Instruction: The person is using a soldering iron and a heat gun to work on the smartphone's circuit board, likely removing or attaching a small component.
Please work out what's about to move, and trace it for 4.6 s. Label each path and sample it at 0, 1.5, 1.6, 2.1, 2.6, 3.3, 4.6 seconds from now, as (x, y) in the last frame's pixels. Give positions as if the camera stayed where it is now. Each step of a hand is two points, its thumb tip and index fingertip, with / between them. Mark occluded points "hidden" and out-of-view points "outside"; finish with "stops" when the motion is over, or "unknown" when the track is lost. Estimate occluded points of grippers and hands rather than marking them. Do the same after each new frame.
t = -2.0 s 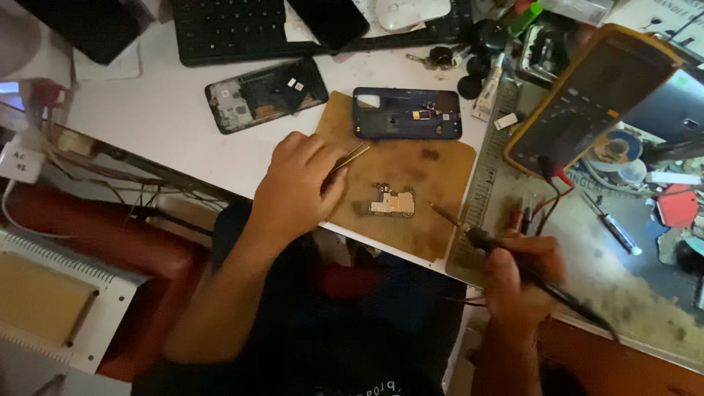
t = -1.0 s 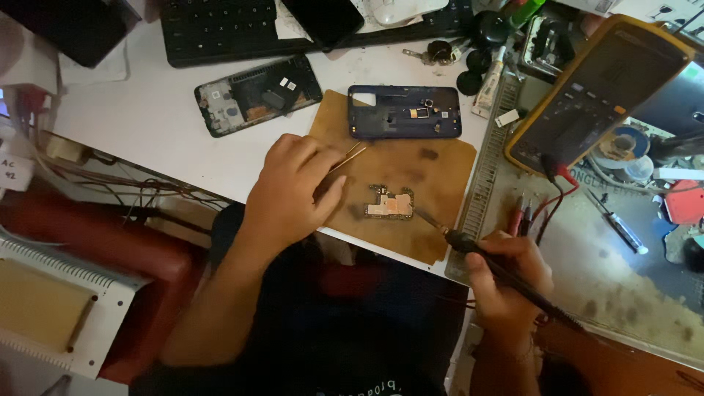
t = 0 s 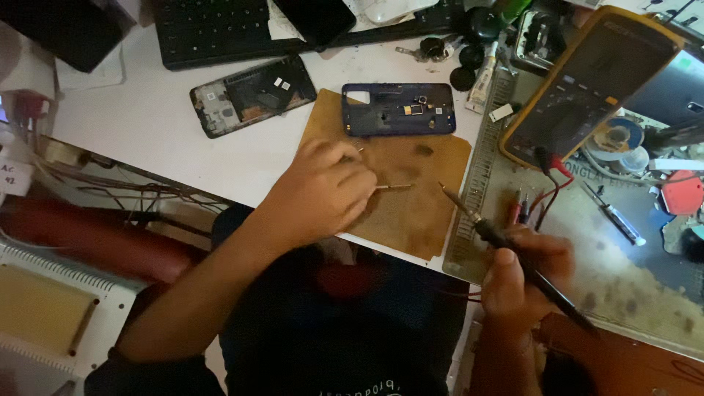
black soldering iron: (514, 257) (476, 262) (476, 262) (497, 258) (506, 259) (489, 274) (484, 273)
metal tweezers: (376, 188) (334, 166) (337, 171) (332, 173) (327, 174) (338, 159) hidden
small phone circuit board: (384, 198) (384, 198) (384, 198) (389, 191) (401, 196) (391, 193) (391, 193)
left hand: (372, 192)/(361, 197) (325, 176)/(333, 156) (333, 184)/(336, 164) (372, 212)/(384, 182) (392, 205)/(406, 198) (334, 174)/(339, 161) (379, 207)/(374, 209)
right hand: (512, 257)/(524, 249) (455, 255)/(470, 251) (455, 256)/(472, 251) (485, 257)/(499, 250) (501, 262)/(515, 251) (474, 270)/(484, 264) (467, 266)/(476, 263)

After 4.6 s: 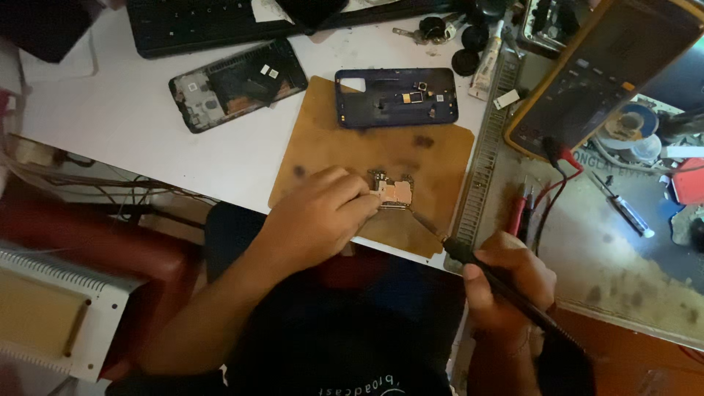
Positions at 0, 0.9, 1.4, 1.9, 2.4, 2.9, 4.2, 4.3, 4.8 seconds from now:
left hand: (377, 208)/(371, 210) (368, 208)/(369, 212) (368, 212)/(370, 211) (370, 207)/(365, 212) (371, 202)/(364, 211) (364, 204)/(363, 214) (367, 207)/(365, 211) (367, 200)/(360, 211) (364, 200)/(363, 211)

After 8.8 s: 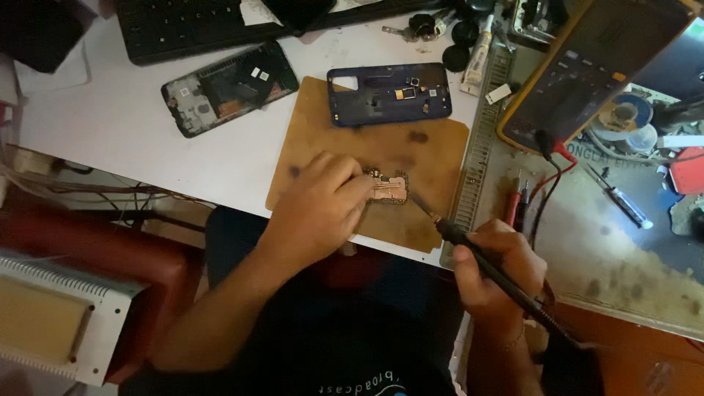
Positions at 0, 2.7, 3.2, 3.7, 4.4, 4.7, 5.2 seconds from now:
black soldering iron: (482, 261) (540, 288) (509, 271) (519, 277) (502, 274) stops
metal tweezers: (376, 184) hidden (305, 178) (305, 178) hidden hidden hidden
black heat gun: hidden hidden hidden hidden (466, 117) (453, 127) (451, 143)
right hand: (460, 250)/(477, 249) (516, 267)/(525, 261) (485, 261)/(488, 251) (490, 261)/(498, 254) (477, 261)/(488, 256) stops

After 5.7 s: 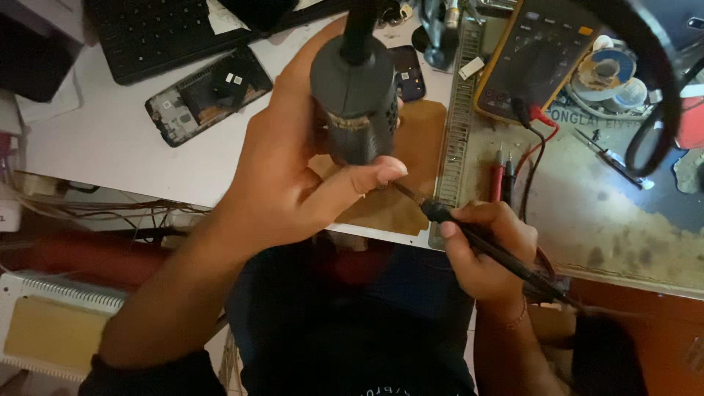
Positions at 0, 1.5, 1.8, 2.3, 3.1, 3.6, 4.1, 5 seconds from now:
black heat gun: (357, 105) (344, 105) (341, 106) (336, 105) (343, 110) (325, 104) (310, 97) (331, 118)
left hand: (396, 173)/(358, 33) (390, 174)/(354, 37) (388, 174)/(350, 36) (383, 176)/(343, 35) (390, 178)/(344, 44) (376, 172)/(331, 31) (366, 160)/(314, 29) (379, 177)/(334, 43)

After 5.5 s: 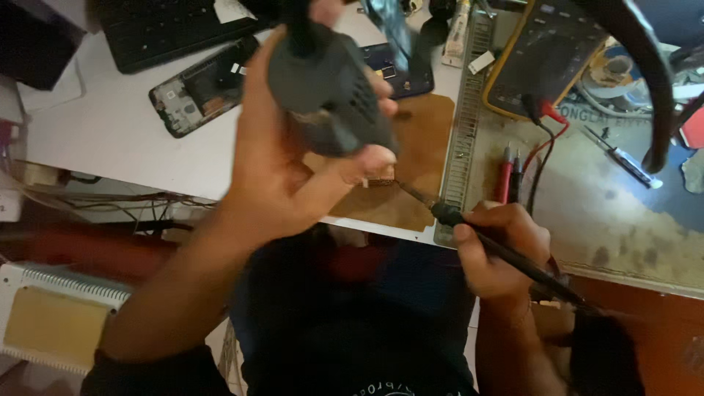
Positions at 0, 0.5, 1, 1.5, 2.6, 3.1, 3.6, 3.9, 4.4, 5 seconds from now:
black heat gun: (330, 99) (336, 108) (316, 101) (306, 104) (312, 106) (308, 107) (310, 97) (294, 90) (348, 111) (312, 65)
left hand: (384, 160)/(328, 21) (387, 169)/(335, 32) (369, 159)/(309, 25) (359, 165)/(301, 31) (362, 164)/(307, 37) (358, 172)/(303, 32) (365, 161)/(306, 34) (354, 153)/(290, 38) (395, 173)/(355, 39) (364, 124)/(323, 22)

